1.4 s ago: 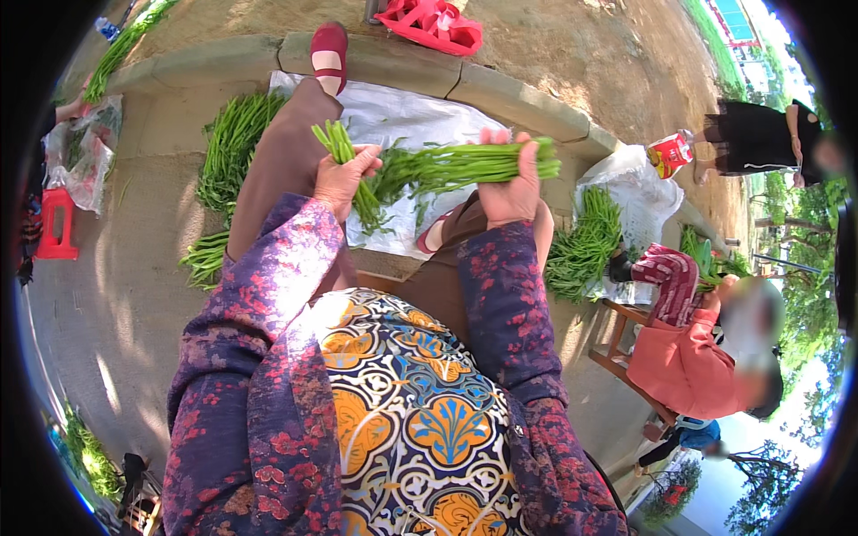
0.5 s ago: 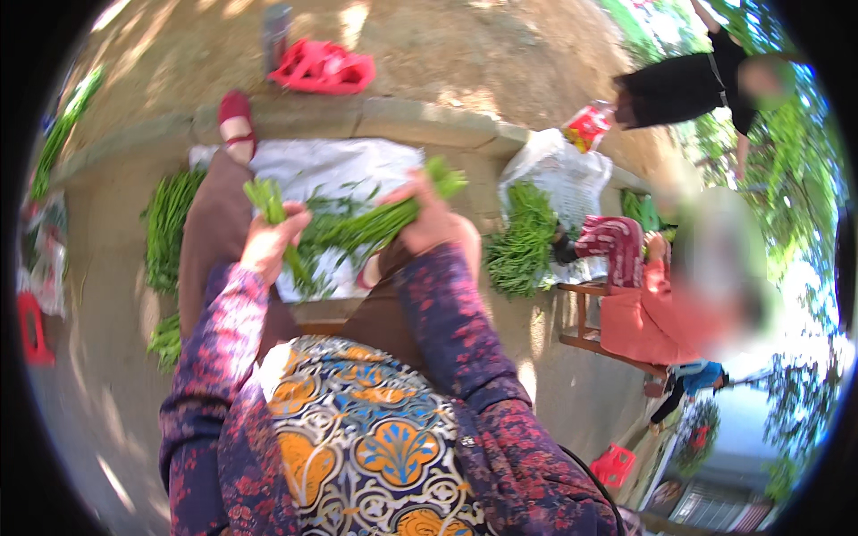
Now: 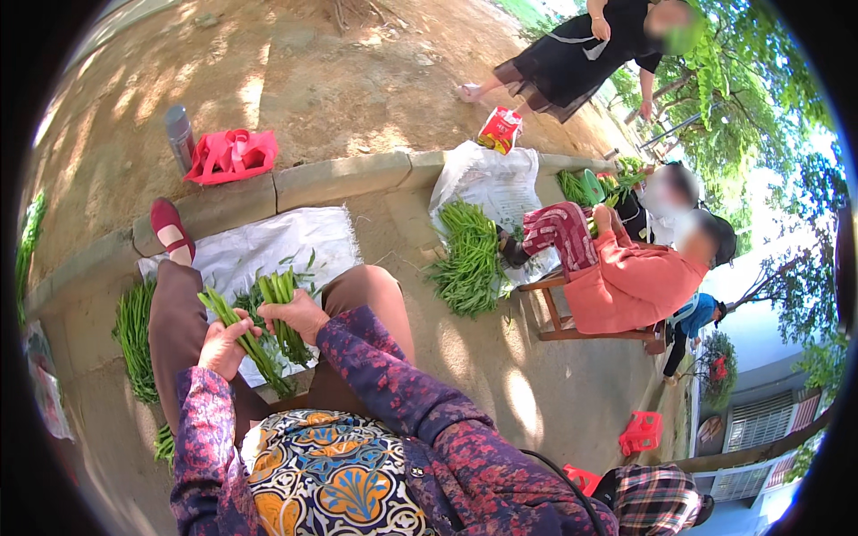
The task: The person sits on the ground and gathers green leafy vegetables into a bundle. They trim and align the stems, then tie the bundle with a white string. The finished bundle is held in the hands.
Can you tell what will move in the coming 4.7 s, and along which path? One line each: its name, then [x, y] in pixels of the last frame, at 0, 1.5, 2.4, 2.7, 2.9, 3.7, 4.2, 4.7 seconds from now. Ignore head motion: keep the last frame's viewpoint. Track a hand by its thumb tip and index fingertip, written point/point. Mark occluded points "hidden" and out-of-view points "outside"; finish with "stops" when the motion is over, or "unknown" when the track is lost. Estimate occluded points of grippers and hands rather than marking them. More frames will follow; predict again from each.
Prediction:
bunch of green leafy stems: [279, 319] [246, 334] stops
thin white string: hidden hidden [379, 224] [386, 254] [373, 262] hidden hidden hidden
left hand: [245, 322]/[244, 313] [255, 327]/[252, 319] [246, 323]/[243, 319] [247, 321]/[243, 318] [249, 321]/[245, 318] [253, 322]/[249, 320] [254, 318]/[250, 310] [264, 323]/[259, 315]
right hand: [261, 310]/[266, 312] [296, 254]/[294, 243] [390, 228]/[385, 229] [410, 229]/[406, 236] [390, 254]/[384, 261] [369, 293]/[360, 297] [361, 265]/[353, 270] [257, 315]/[255, 301]

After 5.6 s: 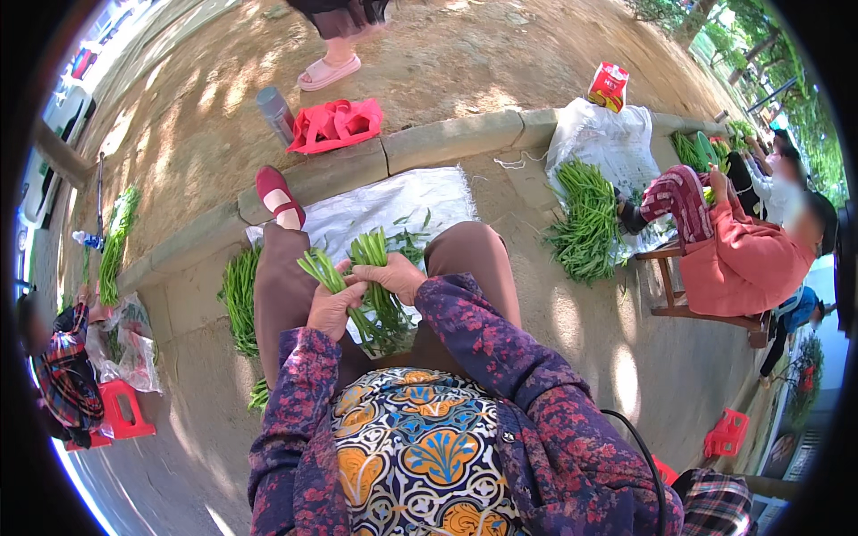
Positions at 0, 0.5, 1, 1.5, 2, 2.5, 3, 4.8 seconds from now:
bunch of green leafy stems: [373, 284] [393, 265] [389, 279] [388, 293] [387, 284] [381, 287] [395, 268] [433, 254]
left hand: [362, 285]/[351, 263] [342, 280]/[343, 273] [348, 271]/[354, 263] [353, 273]/[355, 266] [349, 271]/[350, 265] [357, 275]/[359, 269] [313, 262]/[322, 253] [378, 273]/[380, 274]
right hand: [356, 268]/[355, 271] [384, 245]/[387, 245] [382, 252]/[376, 252] [372, 253]/[372, 254] [370, 255]/[367, 257] [364, 254]/[361, 257] [417, 205]/[410, 215] [479, 178]/[471, 186]

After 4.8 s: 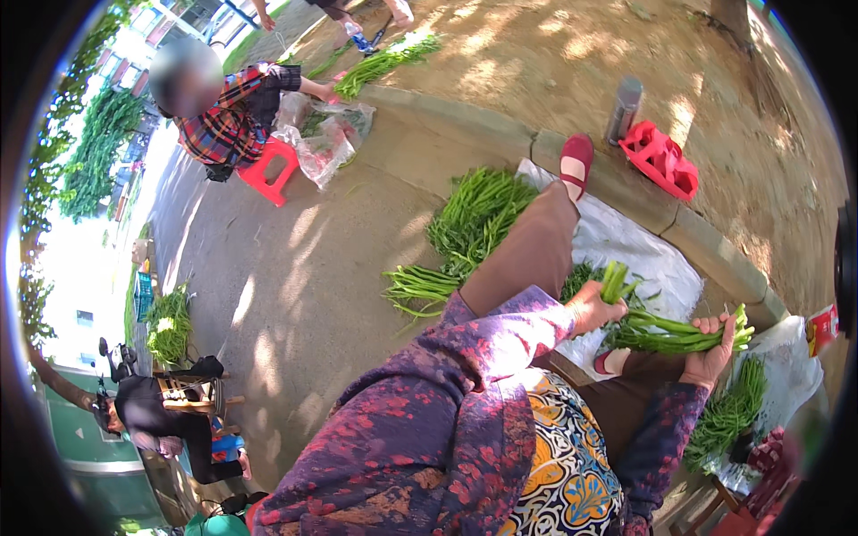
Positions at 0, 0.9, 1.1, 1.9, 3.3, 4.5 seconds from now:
bunch of green leafy stems: [664, 335] [675, 322] [675, 327] [666, 329] [664, 326] [661, 318]
left hand: [622, 308]/[621, 309] [603, 267]/[599, 264] [612, 272]/[610, 262] [620, 323]/[617, 324] [616, 288]/[615, 280] [604, 291]/[602, 285]
right hand: [732, 316]/[723, 317] [740, 326]/[734, 325] [740, 324]/[733, 322] [720, 304]/[709, 307] [720, 306]/[710, 308] [717, 301]/[705, 301]

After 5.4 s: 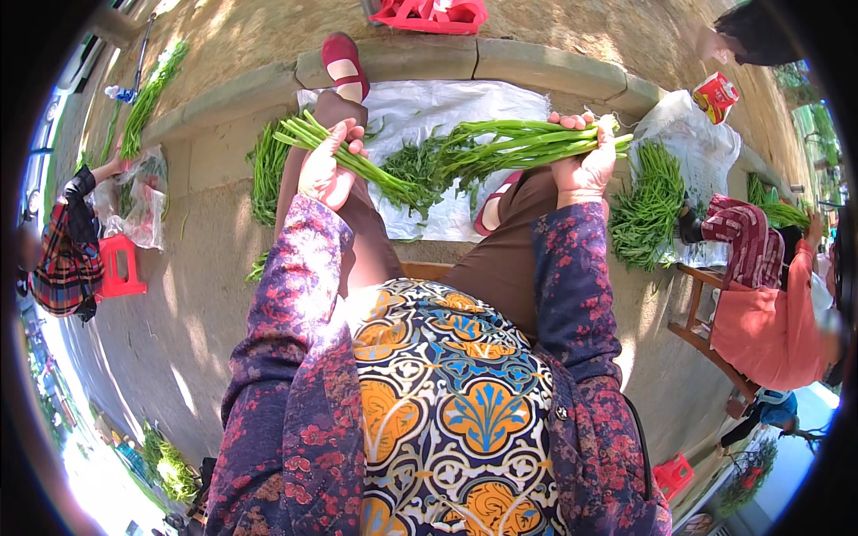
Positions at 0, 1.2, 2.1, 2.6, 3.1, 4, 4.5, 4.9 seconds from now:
bunch of green leafy stems: [516, 147] [444, 176] [469, 168] [497, 149] [508, 147] [486, 176] [462, 182] [460, 182]
left hand: [340, 126]/[352, 122] [435, 182]/[438, 175] [402, 150]/[413, 149] [368, 137]/[379, 142] [384, 146]/[386, 148] [429, 165]/[439, 153] [429, 163]/[436, 162] [437, 168]/[443, 172]
right hand: [604, 122]/[589, 120] [424, 160]/[423, 150] [494, 121]/[476, 125] [615, 128]/[606, 124] [628, 131]/[618, 123] [508, 129]/[504, 134] [459, 149]/[453, 141] [453, 147]/[447, 141]

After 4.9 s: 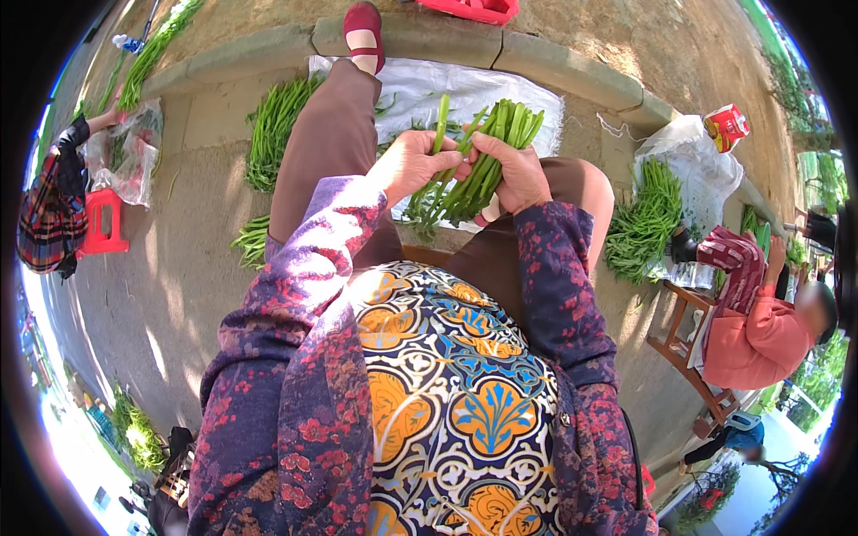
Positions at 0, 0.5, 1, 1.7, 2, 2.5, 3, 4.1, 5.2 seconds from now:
bunch of green leafy stems: [480, 172] [474, 175] [490, 174] [507, 175] [492, 179] [480, 175] [470, 170] [519, 154] [543, 154]
left hand: [459, 154]/[463, 158] [458, 161]/[459, 168] [410, 111]/[418, 116] [370, 94]/[386, 95] [454, 138]/[461, 143] [462, 163]/[470, 162] [452, 159]/[461, 146] [461, 206]/[460, 182] [436, 116]/[430, 103]
right hand: [479, 135]/[472, 128] [472, 141]/[462, 135] [527, 122]/[515, 123] [565, 124]/[556, 121] [519, 129]/[502, 120] [479, 141]/[467, 130] [458, 144]/[452, 132] [583, 113]/[573, 110] [602, 111]/[590, 107]

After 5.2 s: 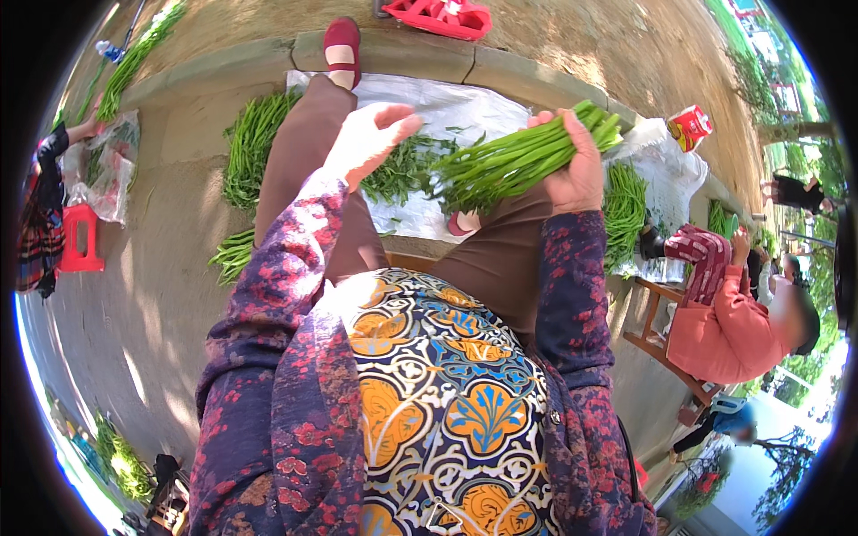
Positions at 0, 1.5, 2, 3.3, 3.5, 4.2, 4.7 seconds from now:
bunch of green leafy stems: [516, 158] [373, 142] [384, 144] [380, 145] [375, 142] [375, 149] [379, 151]
left hand: [417, 125]/[410, 114] [342, 103]/[350, 96] [378, 100]/[382, 101] [397, 111]/[388, 108] [398, 108]/[387, 111] [346, 91]/[347, 95] [355, 93]/[353, 95]
right hand: [570, 116]/[559, 114] [451, 147]/[448, 147] [430, 164]/[429, 159] [449, 165]/[449, 165] [452, 155]/[452, 157] [515, 132]/[513, 131] [463, 144]/[468, 140]

